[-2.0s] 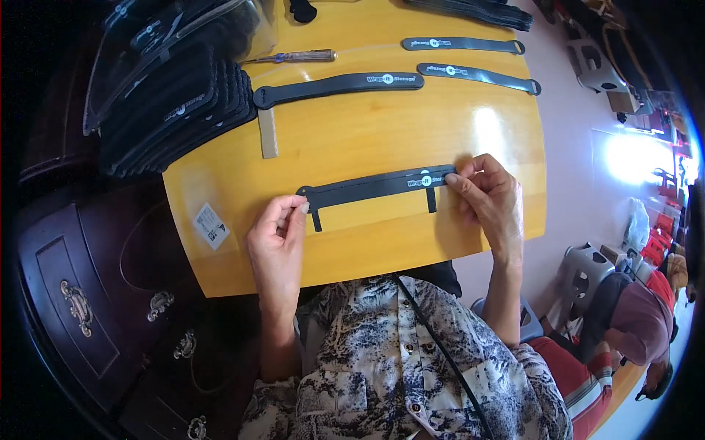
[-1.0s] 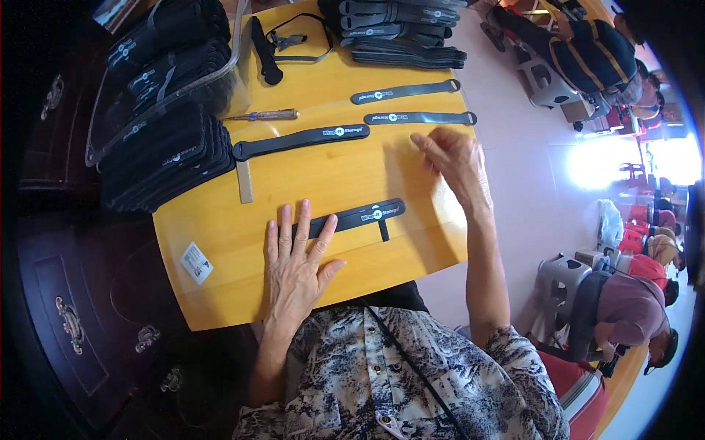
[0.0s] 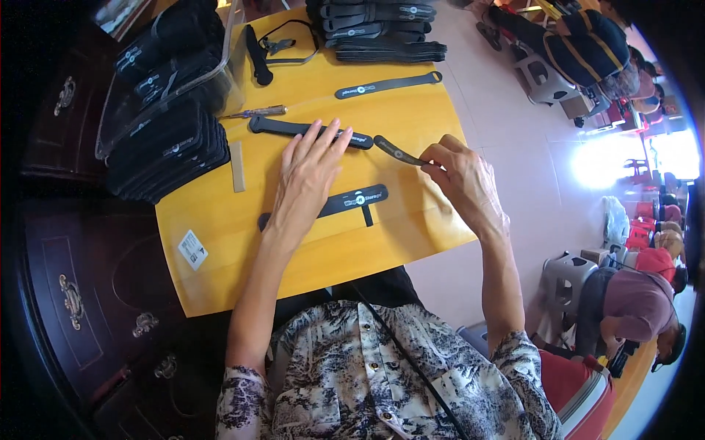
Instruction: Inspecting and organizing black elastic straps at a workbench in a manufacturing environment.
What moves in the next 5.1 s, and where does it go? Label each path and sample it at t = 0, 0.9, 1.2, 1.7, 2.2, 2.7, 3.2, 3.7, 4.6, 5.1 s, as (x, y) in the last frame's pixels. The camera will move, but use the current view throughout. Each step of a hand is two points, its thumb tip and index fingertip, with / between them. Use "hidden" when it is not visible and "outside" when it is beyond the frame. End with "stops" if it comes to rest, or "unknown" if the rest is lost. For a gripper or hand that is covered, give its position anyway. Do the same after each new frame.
black strap with white logo: (416, 162) (403, 213) (357, 231) (329, 232) (324, 229) stops
left hand: (335, 168)/(348, 133) (338, 253)/(339, 240) (292, 260)/(292, 256) (268, 259)/(268, 243) (266, 250)/(257, 242) (267, 249)/(259, 240) (267, 254)/(259, 246) (267, 247)/(260, 239) stops
right hand: (430, 166)/(431, 163) (419, 206)/(413, 202) (407, 213)/(407, 212) (404, 219)/(401, 222) (398, 218)/(403, 221) (400, 214)/(403, 218) (402, 213)/(405, 218) (400, 213)/(405, 218) (398, 208)/(401, 215) (396, 207)/(400, 213)

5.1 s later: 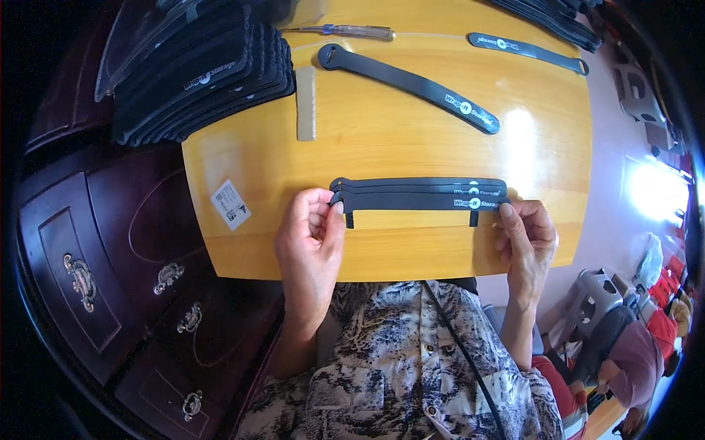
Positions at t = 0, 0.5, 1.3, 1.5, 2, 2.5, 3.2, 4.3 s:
black strap with white logo: (420, 201) (420, 200) (412, 245) (410, 246) (430, 190) (428, 194) (427, 201) (430, 201)
left hand: (338, 205)/(330, 197) (339, 203)/(332, 197) (347, 200)/(335, 192) (346, 198)/(335, 191) (353, 196)/(345, 186) (352, 201)/(340, 185) (349, 213)/(345, 201) (343, 217)/(340, 217)
right hand: (508, 206)/(508, 212) (509, 206)/(507, 212) (465, 325)/(471, 322) (462, 325)/(461, 325) (519, 201)/(517, 206) (516, 204)/(515, 208) (515, 208)/(514, 214) (506, 205)/(511, 216)

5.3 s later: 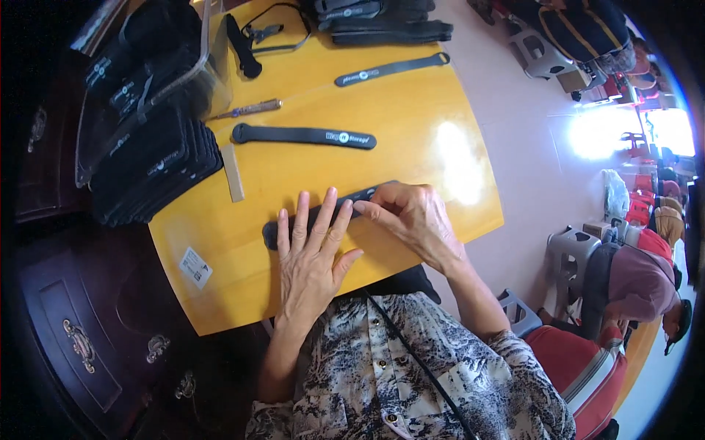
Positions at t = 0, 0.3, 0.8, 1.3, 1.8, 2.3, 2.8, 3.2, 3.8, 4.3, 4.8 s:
black strap with white logo: (393, 67) (393, 67) (399, 70) (453, 190) (368, 244) (336, 236) (335, 229) stops
left hand: (351, 251)/(342, 205) (354, 251)/(347, 205) (360, 257)/(353, 205) (367, 269)/(363, 233) (307, 274)/(310, 264) (279, 260)/(277, 249) (279, 252)/(272, 247) (279, 252)/(272, 249) (279, 248)/(274, 248) (276, 252)/(270, 252) (271, 256)/(266, 256)
right hand: (365, 207)/(380, 209) (371, 182)/(383, 206) (402, 84)/(393, 65) (451, 183)/(447, 178) (408, 226)/(407, 222) (418, 214)/(409, 212) (418, 209)/(421, 211) (418, 207)/(421, 211) (418, 206)/(420, 210) (411, 209)/(414, 212) (403, 209)/(412, 216)

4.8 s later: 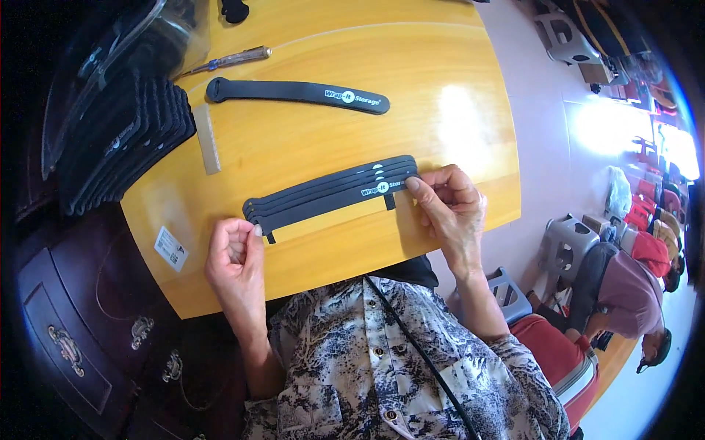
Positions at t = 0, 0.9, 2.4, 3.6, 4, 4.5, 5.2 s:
black strap with white logo: (335, 202) (334, 195) (372, 193) stops
small stuck-together stack of black straps: (297, 91) (297, 91) (326, 81) (419, 140) (457, 181) (426, 221) (432, 274)
left hand: (256, 229)/(250, 230) (256, 216)/(253, 219) (249, 171)/(291, 158) (414, 182)/(413, 151) (430, 181)/(437, 133) (407, 227)/(379, 137) (432, 278)/(438, 249)
right hand: (412, 183)/(420, 191) (415, 165)/(425, 169) (373, 116)/(382, 123) (453, 186)/(452, 146) (477, 224)/(479, 188) (462, 259)/(465, 224) (433, 278)/(417, 274)

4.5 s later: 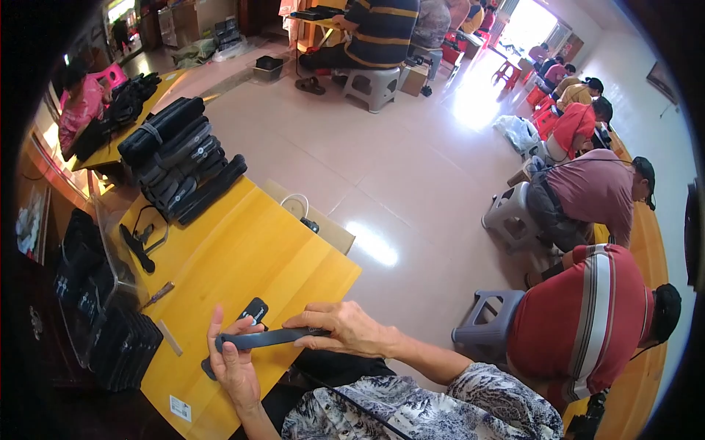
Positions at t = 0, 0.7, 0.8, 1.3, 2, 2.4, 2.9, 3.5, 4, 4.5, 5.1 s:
small stuck-together stack of black straps: (273, 337) (315, 363) (298, 356) (304, 334) (285, 345) (313, 335) (308, 338) (306, 328) (292, 339) (299, 343) (301, 352)
left hand: (227, 346)/(219, 310) (306, 367)/(297, 348) (281, 366)/(269, 340) (304, 333)/(288, 310) (284, 330)/(277, 318) (309, 329)/(298, 315) (285, 325)/(294, 314) (285, 329)/(279, 314) (299, 342)/(288, 327) (301, 340)/(291, 332) (298, 348)/(290, 336)
right hand: (303, 344)/(293, 323) (327, 366)/(324, 370) (328, 355)/(316, 350) (306, 341)/(305, 333) (309, 363)/(301, 365) (330, 347)/(330, 332) (336, 339)/(338, 363) (328, 338)/(326, 320) (296, 339)/(292, 327) (295, 331)/(292, 329) (292, 334)/(293, 338)

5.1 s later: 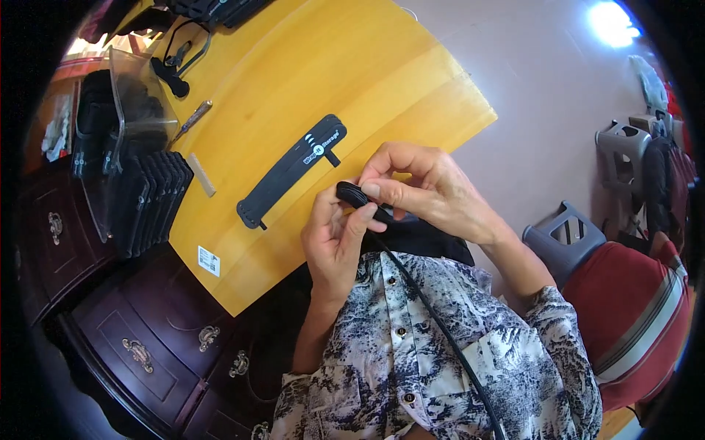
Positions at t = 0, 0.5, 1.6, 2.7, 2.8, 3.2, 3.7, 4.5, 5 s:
small stuck-together stack of black straps: (374, 209) (374, 212) (378, 217) (375, 216) (375, 214) (373, 214) (379, 219) (389, 219) (351, 211)
left hand: (374, 206)/(365, 184) (360, 195)/(355, 165) (370, 192)/(365, 170) (361, 172)/(377, 171) (361, 171)/(377, 165) (362, 177)/(369, 165) (379, 193)/(376, 182) (376, 184)/(379, 172) (315, 146)/(351, 143)
right hand: (371, 184)/(371, 189) (377, 186)/(373, 181) (380, 188)/(399, 188) (372, 159)/(379, 187) (372, 156)/(380, 186) (374, 172)/(389, 185) (390, 192)/(403, 193) (377, 189)/(408, 195) (344, 190)/(383, 191)

